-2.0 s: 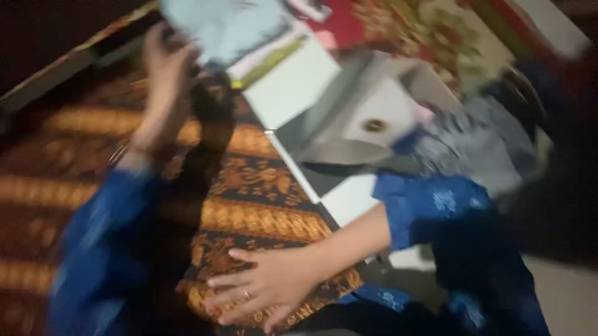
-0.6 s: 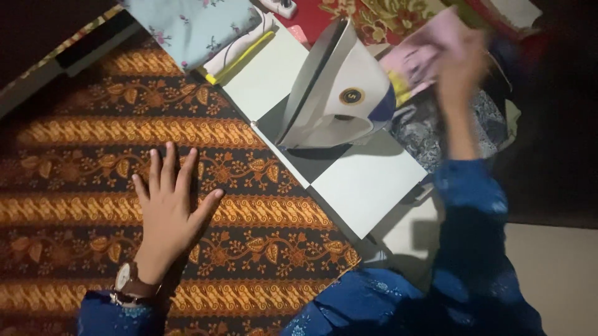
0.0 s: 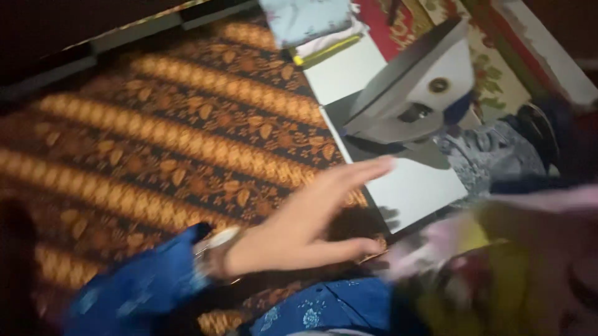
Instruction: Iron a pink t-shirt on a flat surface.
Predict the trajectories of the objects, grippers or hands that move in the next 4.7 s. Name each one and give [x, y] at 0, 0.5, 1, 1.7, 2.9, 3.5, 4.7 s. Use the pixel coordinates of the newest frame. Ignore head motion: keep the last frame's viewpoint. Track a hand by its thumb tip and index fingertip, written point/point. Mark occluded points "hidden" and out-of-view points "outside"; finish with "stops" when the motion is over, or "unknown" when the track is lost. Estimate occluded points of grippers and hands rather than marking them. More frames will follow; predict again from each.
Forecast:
pink t-shirt: [403, 141] [252, 185] [192, 210] [184, 263] [136, 149] [157, 189] [170, 216]
left hand: [372, 249]/[382, 163] [142, 224]/[148, 193] [169, 222]/[174, 203] [201, 332]/[178, 325] [49, 315]/[52, 266] outside [93, 218]/[74, 229]

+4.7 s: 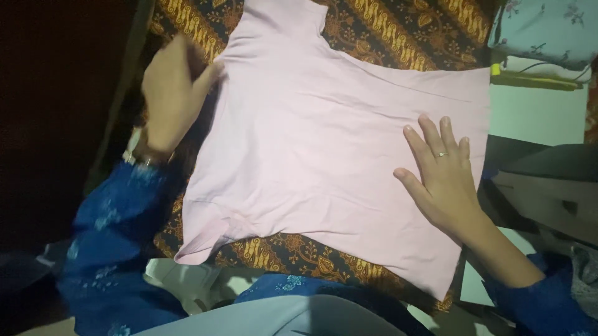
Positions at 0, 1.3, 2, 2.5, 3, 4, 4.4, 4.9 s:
pink t-shirt: [332, 149] [339, 133] stops
white and blue iron: [551, 191] [551, 191] [551, 191] [551, 191] [577, 154] [313, 150] [284, 146] [283, 156]
left hand: [220, 69]/[197, 65] [319, 138]/[326, 90] unknown
right hand: [397, 172]/[409, 130] [356, 138]/[361, 90] [421, 253]/[423, 193] [539, 257]/[544, 240] [566, 231]/[589, 192] [316, 148]/[313, 134] [296, 144]/[288, 128] [288, 149]/[279, 136]

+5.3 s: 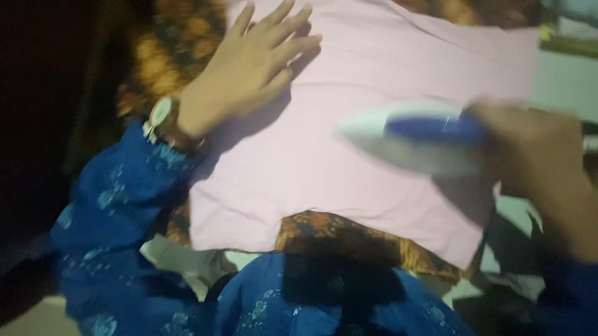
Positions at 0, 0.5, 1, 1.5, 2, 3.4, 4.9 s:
white and blue iron: [435, 138] [473, 200] [493, 91] [485, 142] [465, 141] [331, 0] [537, 38]
left hand: [292, 79]/[318, 45] [319, 108]/[338, 58] [322, 110]/[341, 61] [326, 116]/[343, 72] [343, 199]/[378, 184] [242, 4]/outside [361, 101]/[378, 40]
right hand: [459, 140]/[469, 122] [497, 213]/[479, 203] [498, 96]/[522, 80] [494, 146]/[495, 130] [477, 148]/[479, 128] outside [549, 44]/[575, 15]

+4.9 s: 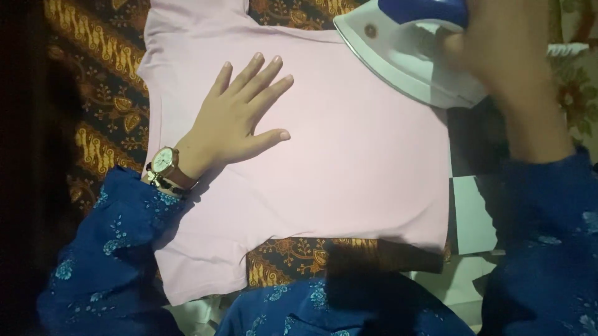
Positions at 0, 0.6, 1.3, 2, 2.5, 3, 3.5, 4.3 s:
white and blue iron: [420, 49] [438, 179] [395, 162] [284, 137] [263, 166] [239, 197] [206, 196] [314, 102]
left hand: [288, 136]/[288, 78] [284, 136]/[285, 77] [243, 100]/[246, 53] [222, 112]/[225, 63] [220, 116]/[219, 67] [215, 118]/[215, 70] [211, 117]/[213, 71] [216, 110]/[216, 66]
right hand: [445, 44]/[456, 16] [463, 195]/[459, 170] [428, 163]/[413, 153] [301, 124]/[298, 108] [277, 159]/[278, 146] [255, 184]/[245, 177] [219, 180]/[210, 173] [338, 92]/[329, 68]

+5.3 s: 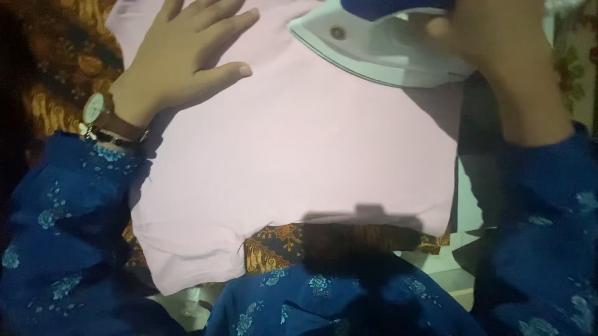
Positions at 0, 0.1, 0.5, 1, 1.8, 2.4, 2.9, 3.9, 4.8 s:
white and blue iron: [384, 45] [390, 42] [435, 193] [393, 44] [314, 16] [244, 25] [196, 10] [238, 57] [207, 24]
left hand: [242, 72]/[243, 17] [245, 71]/[245, 15] [245, 71]/[250, 14] [248, 75]/[255, 20] [239, 84]/outside outside outside outside outside

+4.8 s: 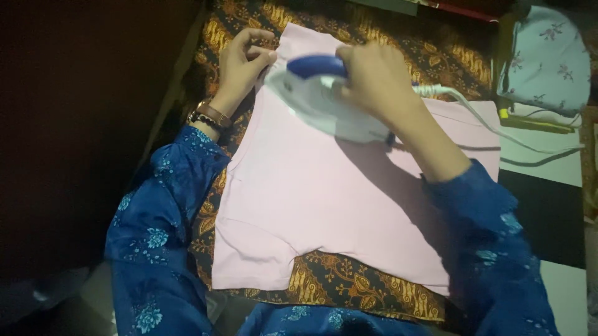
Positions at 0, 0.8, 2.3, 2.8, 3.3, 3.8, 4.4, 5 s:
white and blue iron: [329, 98] [345, 131] [304, 188] [353, 98] [385, 196] [443, 124] [457, 216] [480, 141]
left hand: [273, 56]/[269, 37] [270, 55]/[267, 38] [277, 51]/[270, 56] [279, 53]/[271, 55] [289, 63]/[285, 50] [342, 148]/[347, 99] [347, 150]/[353, 102] [350, 150]/[355, 102]
right hand: [340, 83]/[349, 66] [362, 119]/[357, 103] [318, 174]/[323, 171] [360, 89]/[363, 64] [409, 194]/[394, 175] [454, 122]/[477, 106] [482, 226]/[474, 210] [508, 137]/[520, 120]

